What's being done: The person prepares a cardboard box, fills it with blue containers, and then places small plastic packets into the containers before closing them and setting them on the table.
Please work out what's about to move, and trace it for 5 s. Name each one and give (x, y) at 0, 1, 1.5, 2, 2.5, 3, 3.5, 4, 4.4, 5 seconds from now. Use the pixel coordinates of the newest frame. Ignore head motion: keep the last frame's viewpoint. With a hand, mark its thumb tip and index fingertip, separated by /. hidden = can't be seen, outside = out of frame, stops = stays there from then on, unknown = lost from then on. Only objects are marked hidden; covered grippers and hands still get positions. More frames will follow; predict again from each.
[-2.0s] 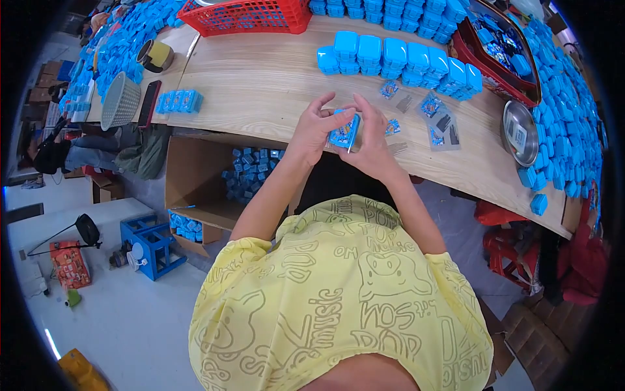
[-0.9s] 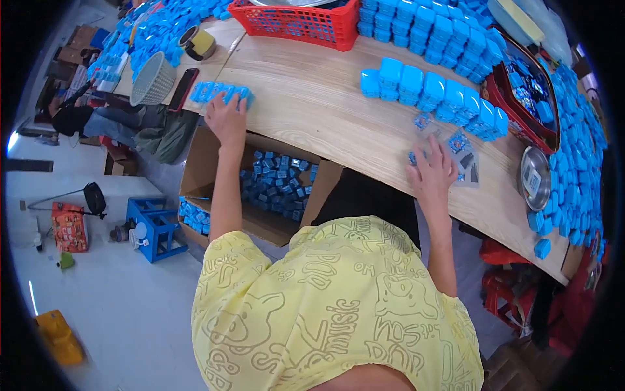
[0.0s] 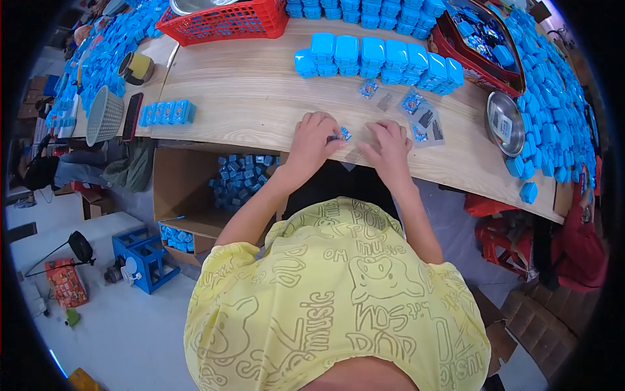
clear printed plastic sleeve: (348, 138) (343, 147) (349, 127) (341, 119) (344, 120) (343, 119) (331, 121) (264, 97) (251, 99) (273, 104)
blue plastic container: (305, 64) (305, 64) (305, 64) (305, 64) (305, 64) (305, 64) (305, 64) (305, 64) (301, 69) (333, 111)
left hand: (339, 148)/(338, 128) (334, 148)/(331, 141) (336, 131)/(321, 109) (332, 119)/(332, 117) (330, 122)/(331, 123) (324, 117)/(326, 121) (313, 121)/(312, 120) (266, 111)/(272, 106) (249, 112)/(253, 100) (269, 116)/(273, 104)
right hand: (365, 145)/(372, 125) (347, 146)/(349, 136) (356, 130)/(363, 106) (355, 125)/(354, 113) (350, 125)/(347, 127) (349, 126)/(347, 122) (339, 120)/(342, 117) (301, 102)/(304, 91) (303, 98)/(300, 76) (333, 124)/(340, 99)

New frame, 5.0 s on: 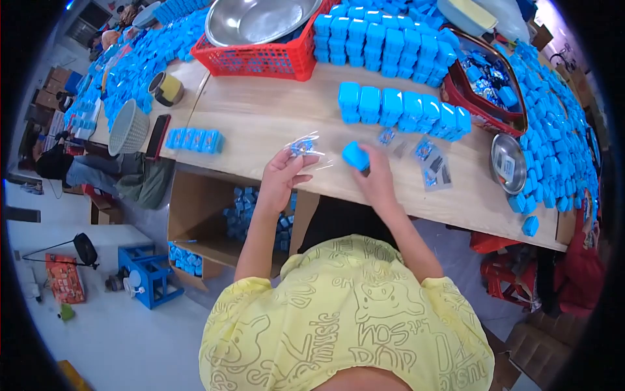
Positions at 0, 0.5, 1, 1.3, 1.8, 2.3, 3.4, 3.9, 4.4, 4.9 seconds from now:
clear printed plastic sleeve: (306, 149) (321, 161) (329, 164) (335, 166) (334, 186) (347, 181) (357, 172) (302, 157) (267, 144) (226, 142)
blue plastic container: (355, 156) (357, 164) (359, 171) (356, 172) (354, 182) (358, 167) (358, 169) (302, 156) (267, 144) (226, 142)
clear printed plastic sleeve: (393, 142) (393, 142) (393, 142) (393, 142) (393, 142) (393, 142) (393, 142) (390, 136) (371, 166) (368, 174)
left hand: (299, 158)/(302, 146) (313, 169)/(319, 155) (324, 175)/(328, 159) (335, 178)/(337, 163) (338, 177)/(332, 153) (359, 172)/(350, 151) (366, 161)/(346, 141) (311, 152)/(292, 137) (274, 160)/(272, 149) (234, 153)/(229, 143)
right hand: (354, 169)/(362, 146) (359, 180)/(363, 153) (364, 186)/(362, 160) (360, 187)/(355, 158) (363, 191)/(347, 173) (354, 203)/(368, 146) (349, 186)/(372, 146) (373, 167)/(387, 142) (368, 197)/(373, 175) (370, 204)/(370, 183)

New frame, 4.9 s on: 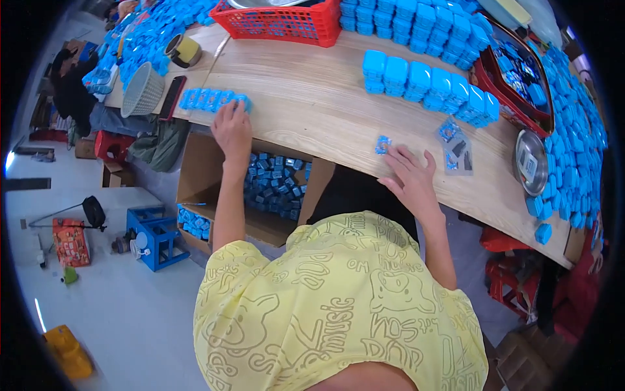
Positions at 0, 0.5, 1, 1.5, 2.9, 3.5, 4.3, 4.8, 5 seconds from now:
clear printed plastic sleeve: (388, 148) (392, 155) (385, 146) (384, 146) (336, 126) (325, 118) (334, 121) (342, 123) (338, 125)
blue plastic container: (374, 64) (374, 64) (374, 64) (374, 64) (374, 64) (369, 74) (392, 136) (390, 135) (384, 137)
blue plastic container: (396, 69) (396, 69) (396, 69) (396, 69) (396, 69) (390, 80) (408, 143) (417, 142) (420, 141)
left hand: (248, 114)/(244, 104) (389, 145)/(389, 134) (380, 131)/(375, 130) (370, 129)/(371, 135) (329, 121)/(335, 117) (318, 120)/(323, 111) (325, 124)/(330, 111) (333, 130)/(335, 112) (330, 132)/(331, 114)
right hand: (387, 179)/(390, 157) (409, 151)/(414, 136) (395, 145)/(394, 142) (399, 146)/(393, 151) (381, 93)/(387, 61) (379, 88)/(368, 59) (392, 153)/(390, 126) (382, 149)/(396, 114) (381, 152)/(389, 118)

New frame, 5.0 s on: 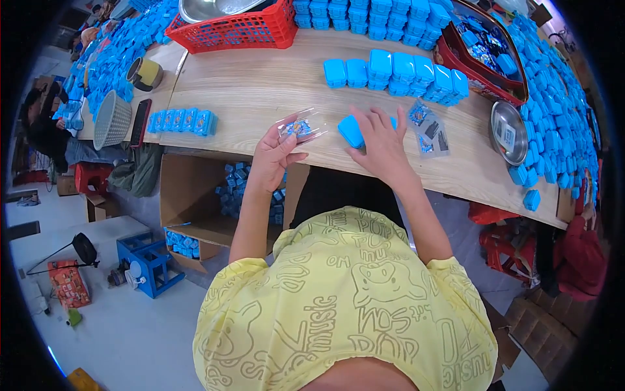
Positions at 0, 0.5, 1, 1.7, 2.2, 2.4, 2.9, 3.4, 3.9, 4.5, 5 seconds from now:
clear printed plastic sleeve: (301, 128) (303, 134) (309, 140) (312, 140) (325, 140) (325, 151) (328, 160) (337, 149) (339, 147) (330, 142) (274, 128)
blue plastic container: (352, 131) (344, 134) (346, 135) (344, 139) (342, 140) (343, 146) (338, 140) (338, 139) (340, 145) (331, 141) (274, 128)
left hand: (295, 136)/(295, 117) (295, 141)/(297, 123) (303, 147)/(305, 127) (305, 148)/(307, 126) (311, 146)/(312, 129) (295, 141)/(289, 121) (335, 150)/(330, 129) (340, 130)/(330, 116) (341, 128)/(330, 116) (334, 131)/(321, 118) (276, 116)/(257, 103)
right hand: (351, 147)/(353, 112) (349, 152)/(347, 117) (351, 152)/(346, 121) (351, 155)/(342, 125) (349, 155)/(335, 128) (352, 158)/(335, 135) (339, 178)/(341, 118) (334, 173)/(346, 117) (334, 164)/(352, 115) (327, 162)/(349, 110) (354, 154)/(366, 122)

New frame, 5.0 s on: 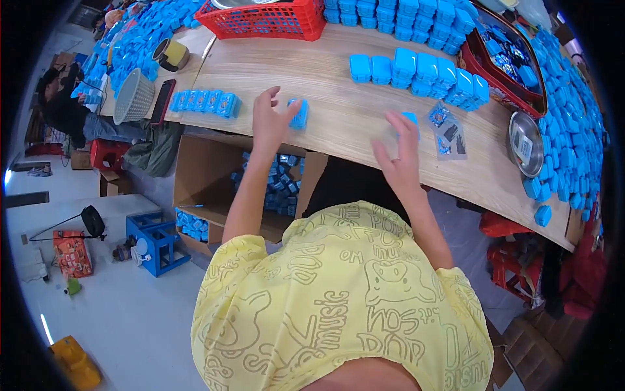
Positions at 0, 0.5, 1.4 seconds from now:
clear printed plastic sleeve: (297, 114) (254, 104) (242, 102)
blue plastic container: (297, 114) (254, 104) (243, 102)
left hand: (300, 103)/(282, 89) (257, 123)/(260, 113) (246, 114)/(229, 104)
right hand: (373, 145)/(387, 114) (410, 136)/(419, 121) (433, 143)/(438, 129)

